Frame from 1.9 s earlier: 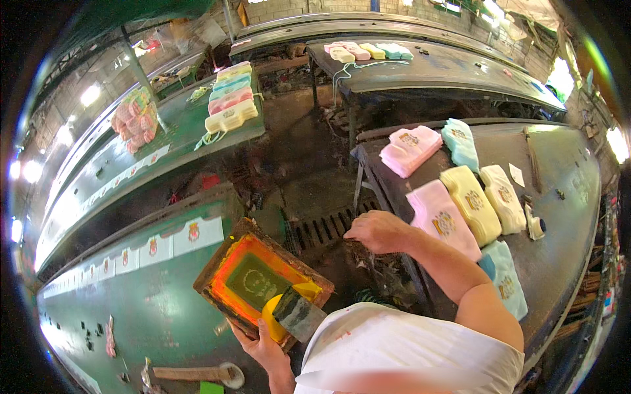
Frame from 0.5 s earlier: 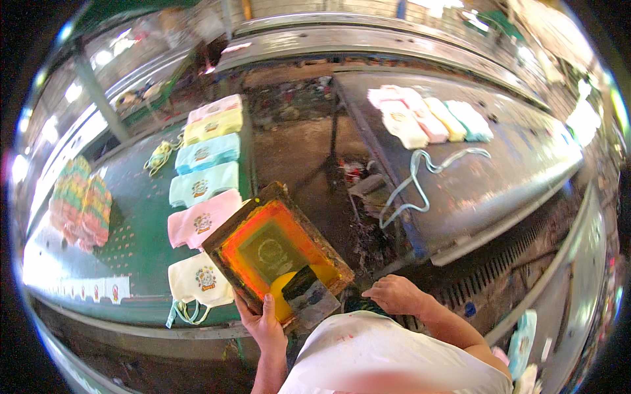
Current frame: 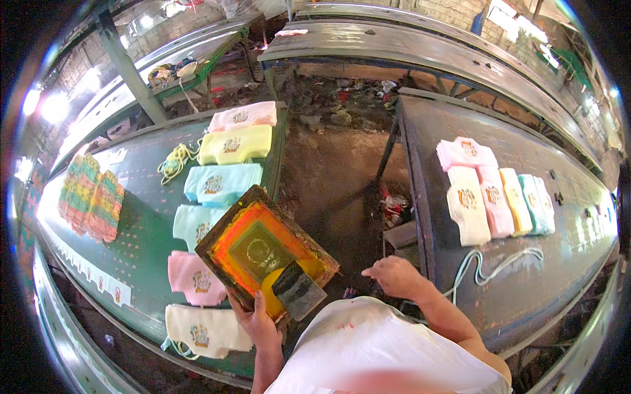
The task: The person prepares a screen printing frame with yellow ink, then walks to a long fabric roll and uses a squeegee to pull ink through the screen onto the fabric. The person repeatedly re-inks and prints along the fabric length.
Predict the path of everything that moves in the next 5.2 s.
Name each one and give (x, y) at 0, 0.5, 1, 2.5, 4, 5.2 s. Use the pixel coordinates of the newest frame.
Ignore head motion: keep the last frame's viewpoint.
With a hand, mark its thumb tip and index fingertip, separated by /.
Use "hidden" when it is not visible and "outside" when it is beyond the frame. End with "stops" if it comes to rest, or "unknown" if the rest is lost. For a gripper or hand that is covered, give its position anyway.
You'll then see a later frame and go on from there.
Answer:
wooden screen printing frame: (266, 255) (267, 140) (266, 90) (213, 52) (233, 27) (247, 19)
flat gray-black squeegee: (299, 291) (293, 162) (290, 100) (221, 55) (238, 29) (254, 19)
left hand: (258, 293)/(232, 282) (260, 161)/(239, 162) (264, 102)/(245, 107) (208, 54)/(198, 58) (229, 29)/(223, 32) (246, 20)/(239, 22)
right hand: (378, 280)/(367, 275) (341, 159)/(339, 158) (323, 107)/(321, 109) (293, 56)/(295, 53) (260, 27)/(258, 26) (265, 20)/(266, 20)

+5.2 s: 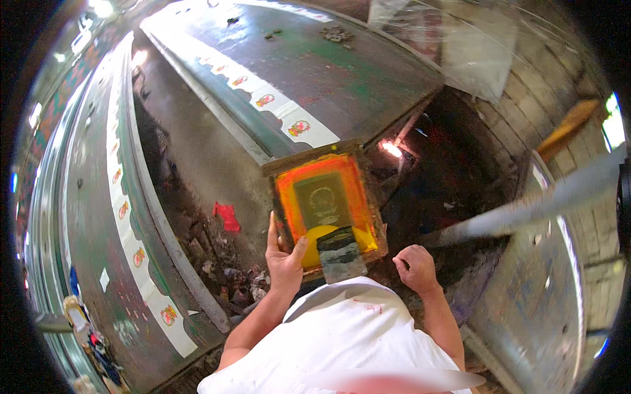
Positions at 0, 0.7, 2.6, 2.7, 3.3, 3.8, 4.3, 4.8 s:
wooden screen printing frame: (325, 209) (348, 136) (544, 145) (546, 147) (565, 184) (571, 200) (586, 226) (589, 234)
flat gray-black squeegee: (341, 255) (369, 170) (534, 141) (536, 142) (556, 176) (562, 193) (581, 225) (584, 233)
left hand: (303, 237)/(274, 212) (340, 154)/(309, 143) (538, 130)/(538, 127) (540, 132)/(541, 129) (563, 172)/(566, 174) (569, 188)/(572, 190) (586, 217)/(587, 217) (589, 224)/(590, 225)
right hand: (395, 261)/(399, 260) (410, 178)/(407, 175) (523, 191)/(534, 192) (523, 191)/(534, 193) (528, 198)/(533, 204) (527, 195)/(531, 200) (525, 180)/(527, 184) (529, 169)/(530, 172)

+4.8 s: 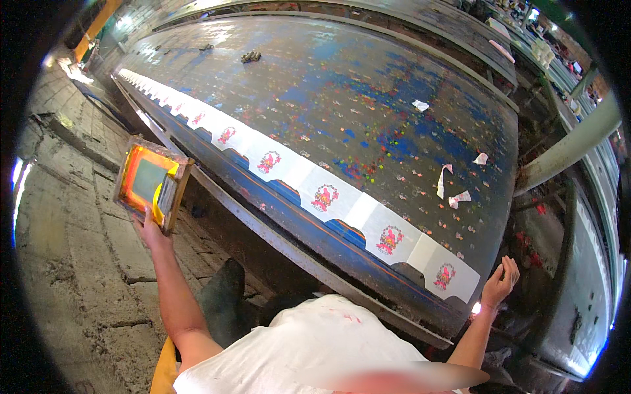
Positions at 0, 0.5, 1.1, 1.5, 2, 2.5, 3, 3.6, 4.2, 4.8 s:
wooden screen printing frame: (152, 184) (148, 158) (142, 139) (147, 126) (159, 101) (164, 97) (154, 88) (150, 88) (139, 83) (132, 82)
flat gray-black squeegee: (168, 194) (160, 170) (153, 151) (158, 134) (160, 115) (161, 114) (148, 105) (144, 102) (134, 95) (129, 90)
left hand: (146, 205)/(135, 211) (141, 176)/(134, 181) (135, 153)/(129, 155) (141, 139)/(134, 140) (150, 112)/(148, 110) (155, 106)/(157, 102) (149, 96)/(154, 89) (143, 96)/(147, 92) (128, 89)/(132, 85) (125, 86)/(126, 86)
right hand: (503, 267)/(506, 259) (480, 242)/(482, 233) (350, 169)/(351, 160) (298, 124)/(299, 119) (213, 117)/(213, 113) (213, 99)/(213, 95) (171, 106)/(171, 102) (174, 90)/(173, 86) (148, 79)/(153, 77) (141, 75)/(144, 75)

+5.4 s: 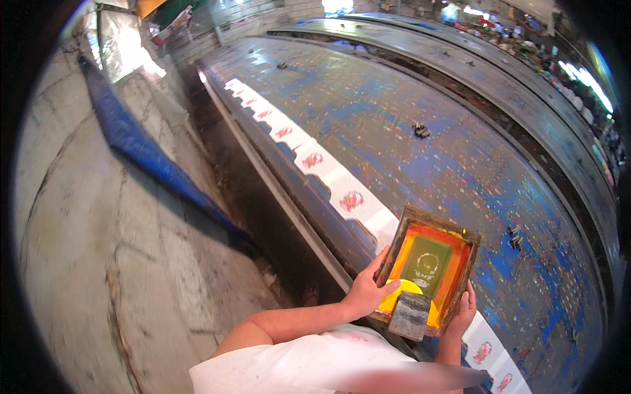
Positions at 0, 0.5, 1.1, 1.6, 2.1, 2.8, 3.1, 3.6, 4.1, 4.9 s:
wooden screen printing frame: (426, 271) (376, 235) (350, 186) (304, 156) (294, 137) (255, 108) (253, 106) (246, 101) (234, 97) (226, 84)
flat gray-black squeegee: (410, 316) (349, 271) (325, 214) (278, 176) (271, 154) (235, 121) (235, 119) (229, 112) (218, 107) (214, 92)
left hand: (399, 284)/(388, 248) (342, 228)/(345, 198) (314, 171)/(323, 157) (275, 137)/(288, 133) (268, 123)/(279, 118) (235, 102)/(245, 103) (235, 101)/(243, 98) (231, 96)/(239, 94) (223, 95)/(230, 87) (219, 86)/(224, 77)
right hand: (467, 292)/(465, 277) (418, 264)/(418, 250) (385, 211)/(392, 205) (327, 173)/(338, 172) (315, 151)/(324, 151) (263, 110)/(271, 111) (263, 111)/(271, 112) (252, 105)/(259, 106) (236, 102)/(243, 102) (226, 89)/(234, 88)

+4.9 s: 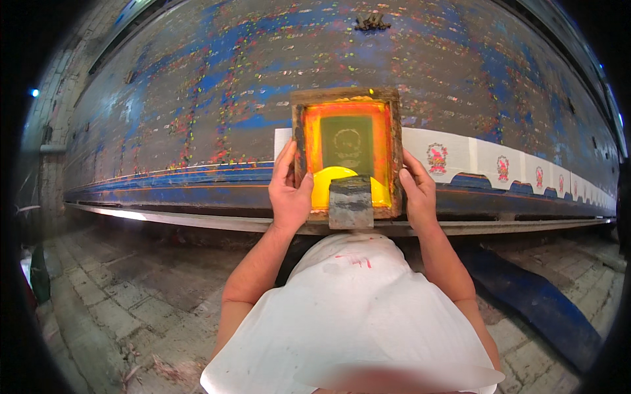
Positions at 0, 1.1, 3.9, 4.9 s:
wooden screen printing frame: (347, 155) (326, 164) (321, 170) (325, 172)
flat gray-black squeegee: (350, 203) (327, 205) (327, 216) (325, 143)
left hand: (308, 174)/(292, 141) (297, 180)/(296, 167) unknown
right hand: (399, 171)/(401, 149) (341, 230)/(336, 217) (342, 232)/(323, 216) (345, 149)/(324, 132)

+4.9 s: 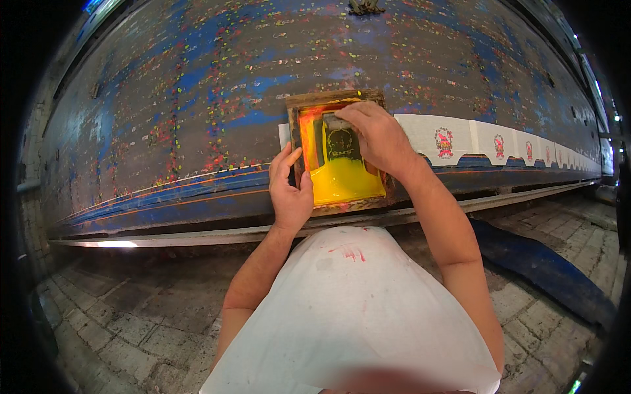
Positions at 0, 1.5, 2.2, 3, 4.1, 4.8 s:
wooden screen printing frame: (339, 153) (339, 155) (397, 147) (443, 149) (437, 151) (439, 152)
flat gray-black squeegee: (341, 124) (346, 182) (407, 191) (458, 186) (451, 128) (451, 192)
left hand: (303, 173)/(299, 150) (307, 174)/(299, 150) (358, 171)/(368, 157) (405, 174)/(411, 158) (411, 175)/(420, 168) (411, 172)/(420, 165)
right hand: (360, 129)/(340, 114) (362, 192)/(341, 179) (418, 204)/(418, 195) (463, 202)/(461, 191) (459, 138)/(449, 123) (454, 214)/(451, 198)

